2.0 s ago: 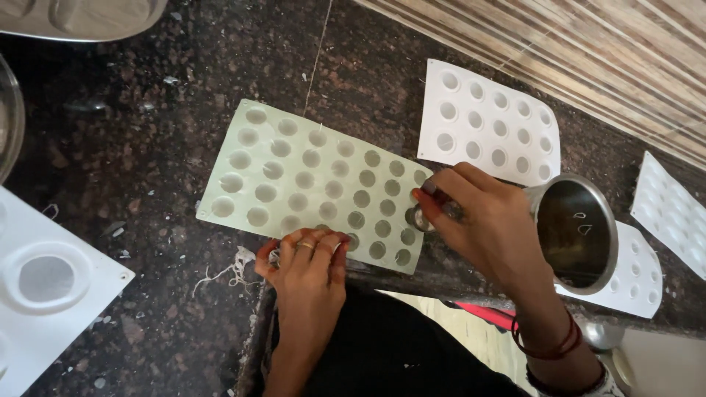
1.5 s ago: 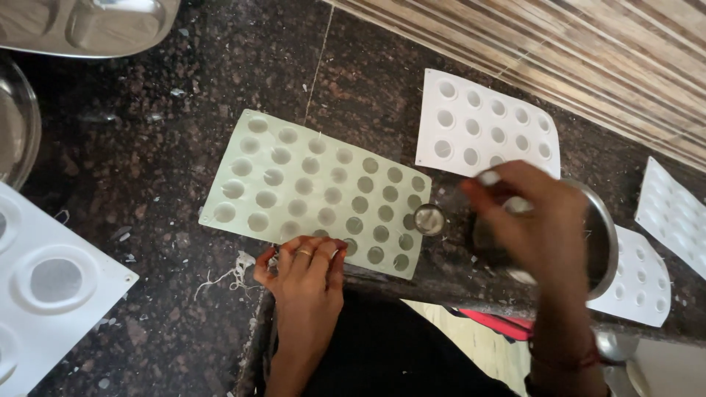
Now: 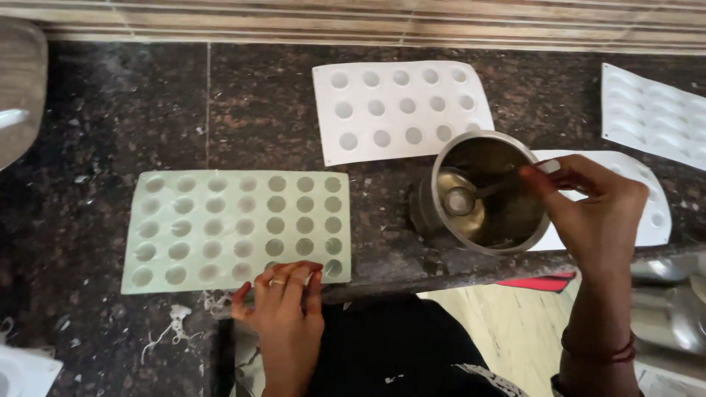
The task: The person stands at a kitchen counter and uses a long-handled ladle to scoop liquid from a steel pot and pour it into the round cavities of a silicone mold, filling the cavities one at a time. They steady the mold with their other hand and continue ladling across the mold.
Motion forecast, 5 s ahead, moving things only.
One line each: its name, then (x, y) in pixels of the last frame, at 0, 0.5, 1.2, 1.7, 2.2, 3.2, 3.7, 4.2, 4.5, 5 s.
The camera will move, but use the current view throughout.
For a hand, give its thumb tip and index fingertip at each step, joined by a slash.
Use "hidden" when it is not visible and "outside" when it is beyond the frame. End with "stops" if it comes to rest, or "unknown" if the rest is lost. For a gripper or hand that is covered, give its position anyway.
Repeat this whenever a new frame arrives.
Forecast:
long-handled steel ladle: (496, 187) (561, 175) (399, 217) (370, 228) (361, 231) (360, 230) (366, 218) (340, 214) (341, 213) (365, 233)
left hand: (319, 277)/(313, 267) (320, 277)/(314, 267) (301, 282)/(295, 274) (296, 282)/(288, 273) stops
right hand: (528, 173)/(541, 170) (616, 155)/(626, 161) (431, 196)/(441, 180) (378, 202)/(387, 190) (359, 204)/(366, 192) (360, 205)/(369, 193) (371, 185)/(381, 176) (330, 185)/(342, 175) (326, 184)/(338, 171) (368, 201)/(380, 189)

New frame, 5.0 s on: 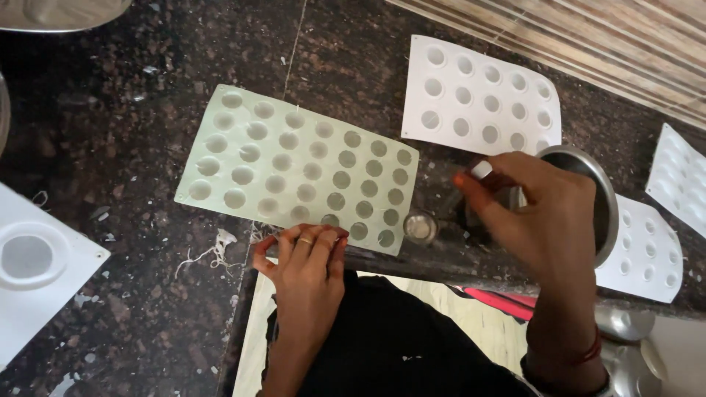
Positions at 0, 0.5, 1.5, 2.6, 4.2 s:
long-handled steel ladle: (445, 212) (409, 227) (394, 236) (550, 225) (557, 212)
left hand: (342, 243)/(337, 233) (335, 245)/(331, 234) (328, 243)/(322, 233) (374, 254)/(375, 245) (360, 250)/(359, 238)
right hand: (460, 181)/(476, 172) (401, 192)/(417, 182) (359, 172)/(381, 171) (605, 194)/(619, 190) (607, 205)/(613, 208)

